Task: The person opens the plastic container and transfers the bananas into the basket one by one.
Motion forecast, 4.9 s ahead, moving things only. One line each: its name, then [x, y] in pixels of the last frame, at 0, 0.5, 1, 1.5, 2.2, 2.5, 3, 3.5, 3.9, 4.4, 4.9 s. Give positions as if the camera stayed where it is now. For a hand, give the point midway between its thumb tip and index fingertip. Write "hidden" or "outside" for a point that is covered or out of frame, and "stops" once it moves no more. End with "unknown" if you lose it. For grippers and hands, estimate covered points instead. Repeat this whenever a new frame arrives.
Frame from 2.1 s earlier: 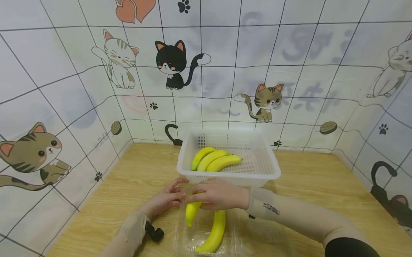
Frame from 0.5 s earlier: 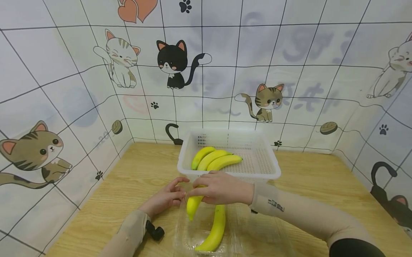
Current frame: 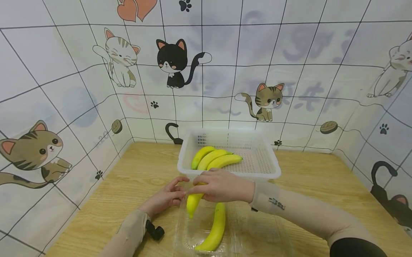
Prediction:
yellow banana: [195, 198] [197, 194] [197, 188] [200, 182] [204, 175] [205, 173] [208, 171] [211, 169] [213, 167] [215, 165] [217, 162]
right hand: [197, 194] [200, 190] [201, 185] [203, 180] [207, 174] [209, 172] [211, 170] [215, 168] [217, 166] [219, 164] [221, 161]

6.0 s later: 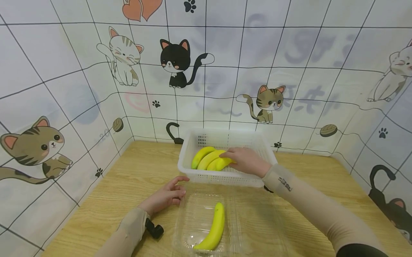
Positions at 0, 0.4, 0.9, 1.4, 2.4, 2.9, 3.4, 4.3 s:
yellow banana: [223, 163] [224, 163] [224, 164] [224, 165] [225, 167] stops
right hand: [227, 162] [227, 163] [227, 164] [227, 165] [228, 167] [228, 169] [230, 171] [232, 173]

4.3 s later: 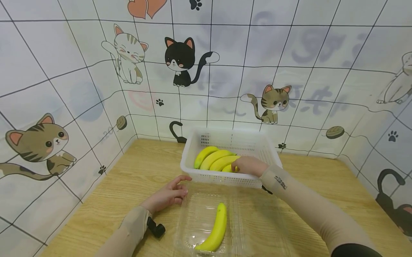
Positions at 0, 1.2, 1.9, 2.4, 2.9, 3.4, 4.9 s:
right hand: [235, 174] [240, 166] [238, 168] [237, 163] [232, 163] [219, 190] [215, 239]

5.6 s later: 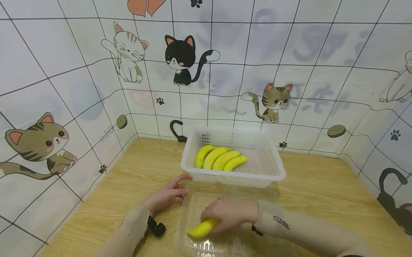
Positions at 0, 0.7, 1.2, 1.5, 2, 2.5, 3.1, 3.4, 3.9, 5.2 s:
yellow banana: [209, 225] [202, 216] [201, 212] [201, 211] [201, 212] [200, 212] [199, 208] [198, 205] [198, 203] [199, 198]
right hand: [210, 228] [202, 218] [203, 213] [201, 213] [201, 213] [202, 209] [202, 205] [202, 203] [201, 200] [201, 196]

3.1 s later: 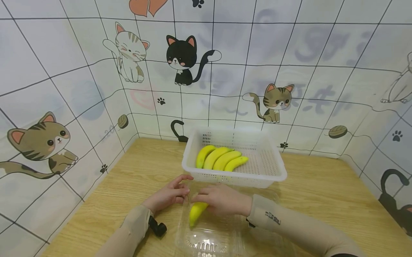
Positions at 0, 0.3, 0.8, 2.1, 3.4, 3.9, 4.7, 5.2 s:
yellow banana: [200, 208] [199, 205] [199, 203] [200, 198] [198, 195] [198, 190] [197, 184] [200, 180]
right hand: [202, 205] [202, 203] [202, 200] [202, 196] [202, 193] [201, 187] [201, 182] [203, 178]

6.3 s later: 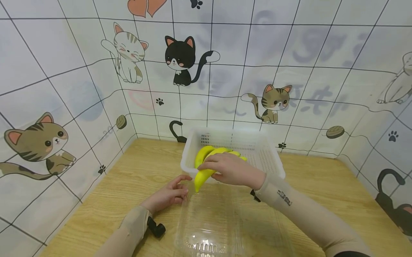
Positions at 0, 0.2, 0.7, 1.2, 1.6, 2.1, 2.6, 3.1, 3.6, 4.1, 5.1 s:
yellow banana: [204, 175] [206, 173] [209, 168] [211, 162] [215, 158] [220, 155] [225, 152] [229, 152] [233, 153] [237, 156] [242, 161]
right hand: [208, 173] [210, 172] [212, 168] [215, 163] [219, 160] [224, 155] [229, 152] [234, 152] [237, 153] [241, 155] [245, 161]

